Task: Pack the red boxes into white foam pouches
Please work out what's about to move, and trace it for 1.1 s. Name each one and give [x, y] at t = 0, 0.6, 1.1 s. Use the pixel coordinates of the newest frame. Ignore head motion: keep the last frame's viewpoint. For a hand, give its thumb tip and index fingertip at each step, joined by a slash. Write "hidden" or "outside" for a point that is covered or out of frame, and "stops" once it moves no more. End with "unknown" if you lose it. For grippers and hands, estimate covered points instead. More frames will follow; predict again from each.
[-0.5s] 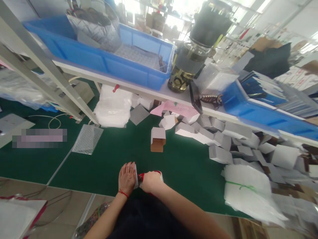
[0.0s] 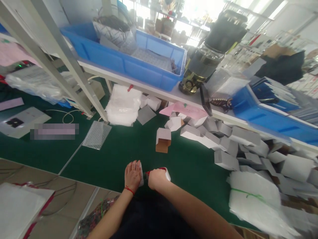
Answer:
red stapler: [155, 175] [165, 182] [164, 188]
left hand: [139, 168]/[140, 161] [139, 175]/[141, 171] [151, 172]/[154, 175]
right hand: [150, 186]/[150, 179] [164, 178]/[165, 184] [162, 187]/[166, 194]

